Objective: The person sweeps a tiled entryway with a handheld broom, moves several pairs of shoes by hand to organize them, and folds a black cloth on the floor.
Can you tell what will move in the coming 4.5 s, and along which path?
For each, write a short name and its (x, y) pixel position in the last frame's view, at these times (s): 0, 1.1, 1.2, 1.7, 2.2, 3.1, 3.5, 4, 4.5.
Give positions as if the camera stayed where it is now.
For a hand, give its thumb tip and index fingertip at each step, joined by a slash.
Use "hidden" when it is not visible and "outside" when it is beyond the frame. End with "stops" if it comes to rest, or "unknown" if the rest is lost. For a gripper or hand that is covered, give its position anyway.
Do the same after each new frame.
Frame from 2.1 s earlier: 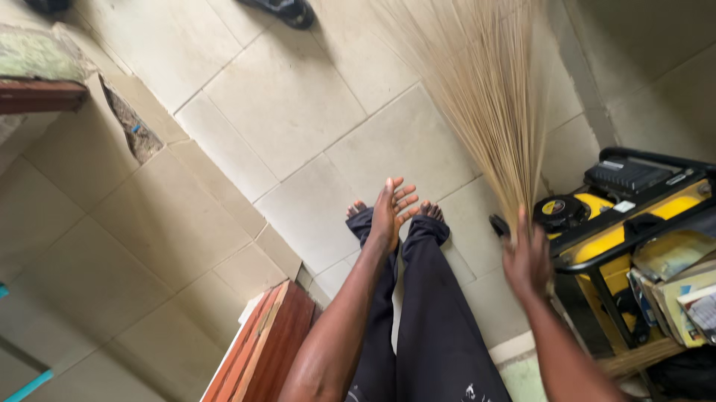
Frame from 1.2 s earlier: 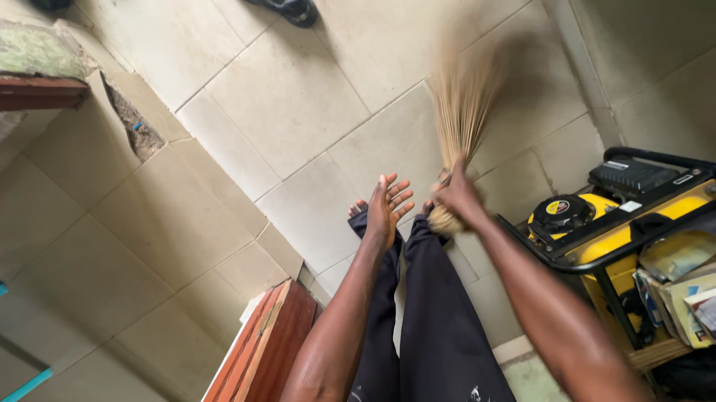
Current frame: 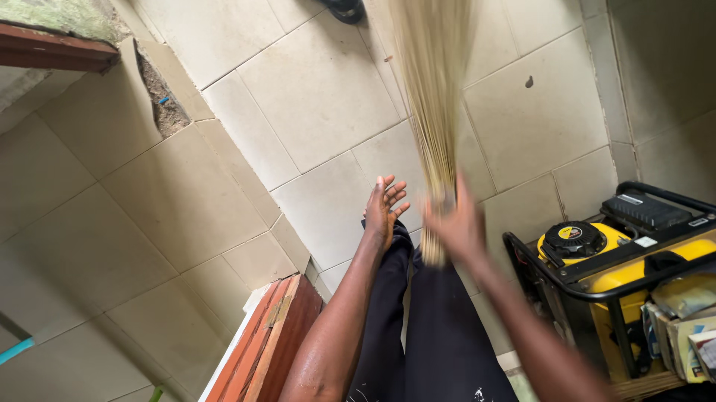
straw hand broom: (435, 123) (331, 41) (315, 28) outside (332, 28) outside outside outside outside
left hand: (378, 181)/(392, 178) (317, 168)/(331, 156) (312, 162)/(330, 146) (272, 164)/(305, 129) (320, 160)/(350, 134) (320, 179)/(334, 180) (311, 167)/(331, 156) (307, 155)/(329, 147) (320, 151)/(343, 144)

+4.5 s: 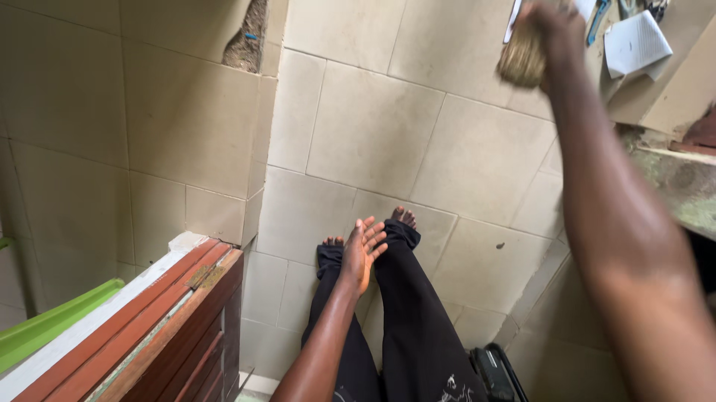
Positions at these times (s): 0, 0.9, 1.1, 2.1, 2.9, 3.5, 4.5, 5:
straw hand broom: (526, 54) (473, 110) (546, 32) (489, 164) (534, 188) (531, 25) outside outside
left hand: (357, 222)/(372, 219) (402, 166)/(409, 167) (400, 144)/(406, 147) (411, 115)/(418, 128) (409, 106)/(416, 121) (404, 127)/(410, 141) (362, 112)/(364, 119) (415, 91)/(424, 96)
right hand: outside (427, 186)/(449, 169) (514, 69)/(542, 47) (428, 218)/(441, 214) (411, 282)/(465, 272) (480, 112)/(538, 69) (445, 128)/(505, 61) (579, 93)/(606, 73)

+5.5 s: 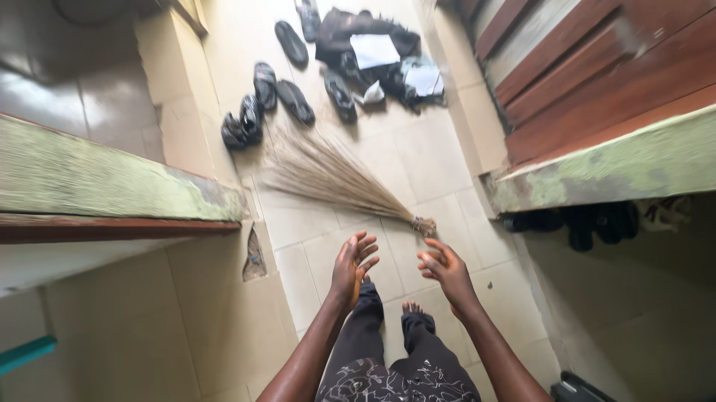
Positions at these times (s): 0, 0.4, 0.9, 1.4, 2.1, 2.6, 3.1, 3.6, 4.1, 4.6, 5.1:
left hand: (352, 240)/(364, 233) (336, 257)/(352, 248) (308, 270)/(325, 258) (327, 172)/(342, 168) (369, 65)/(379, 71) outside/(388, 11) (374, 16)/(387, 29) (386, 20)/(399, 28) (385, 51)/(396, 61) (355, 79)/(368, 86) (364, 168)/(380, 174)
right hand: (427, 256)/(428, 241) (442, 267)/(437, 253) (439, 246)/(430, 232) (447, 169)/(439, 163) (472, 68)/(462, 68) (467, 12)/(455, 16) (472, 38)/(462, 40) (493, 49)/(481, 48) (483, 59)/(471, 59) (466, 105)/(457, 100) (442, 233)/(440, 220)

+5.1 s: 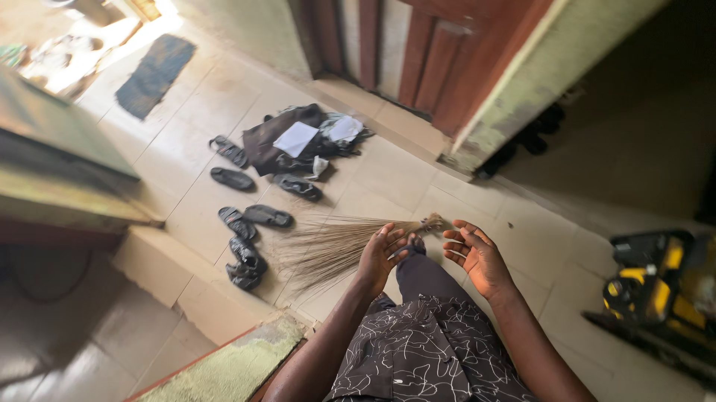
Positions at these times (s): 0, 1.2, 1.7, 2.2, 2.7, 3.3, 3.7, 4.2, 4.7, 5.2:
black slide sandal: (496, 162) (496, 162) (496, 162) (496, 162) (496, 162) (496, 162) (494, 158) (498, 159) (518, 148) (518, 150)
left hand: (383, 231)/(392, 225) (609, 254)/(601, 250) (622, 198)/(613, 199) (661, 141)/(649, 146) (647, 143)/(635, 147) (564, 161)/(553, 165) (504, 169)/(496, 169) (515, 160)/(500, 163) (540, 141)/(527, 142) (576, 146)/(573, 149)
right hand: (466, 231)/(456, 224) outside outside outside outside (667, 137)/(647, 135) (609, 144)/(594, 145) (603, 148)/(590, 148) (603, 145)/(590, 146) (623, 130)/(609, 129)

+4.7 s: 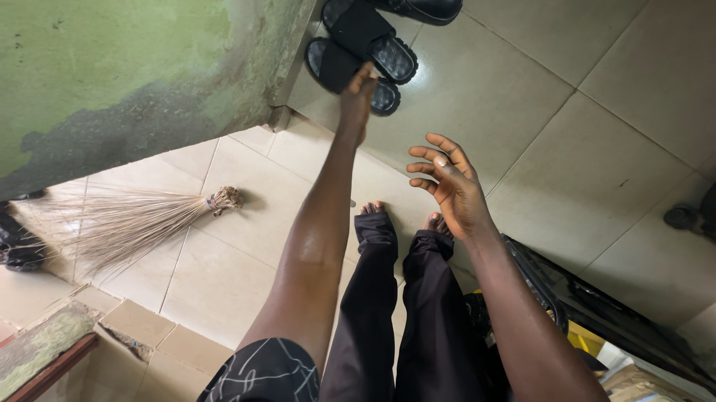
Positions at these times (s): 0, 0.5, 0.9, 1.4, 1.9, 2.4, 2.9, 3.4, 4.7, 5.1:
left hand: (376, 74)/(371, 60) (374, 150)/(395, 136) (329, 234)/(358, 199) outside outside outside outside outside outside outside
right hand: (438, 157)/(429, 137) (470, 144)/(455, 117) (525, 225)/(495, 176) outside outside outside outside outside outside outside

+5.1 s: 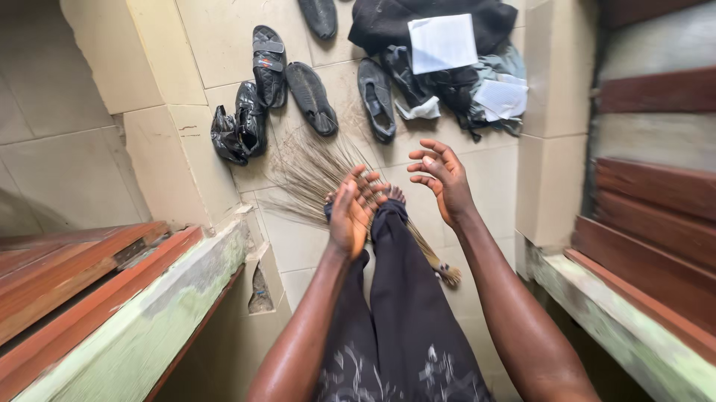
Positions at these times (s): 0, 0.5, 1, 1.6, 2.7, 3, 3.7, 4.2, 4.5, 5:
grey slip-on sneaker: (377, 98) (377, 98) (370, 106) (348, 145) (347, 143) (350, 147) (386, 137) (389, 141) (384, 144) (380, 174)
grey slip-on sneaker: (404, 74) (404, 74) (404, 74) (399, 67) (405, 131) (413, 121) (350, 124) (354, 145) (351, 156) (353, 143)
left hand: (350, 183)/(362, 167) (349, 166)/(357, 158) (365, 160)/(362, 141) (361, 164)/(353, 153) (351, 176)/(353, 165) (354, 177)/(357, 165) (386, 178)/(387, 163) (387, 192)/(390, 176) (385, 186)/(390, 176) (381, 179)/(372, 145)
right hand: (427, 159)/(424, 142) (394, 150)/(388, 140) (379, 145)/(373, 138) (400, 80)/(401, 76) (398, 151)/(404, 153) (428, 145)/(424, 143) (353, 151)/(356, 137) (355, 157)/(363, 156) (363, 148)/(368, 156) (371, 141)/(371, 156)

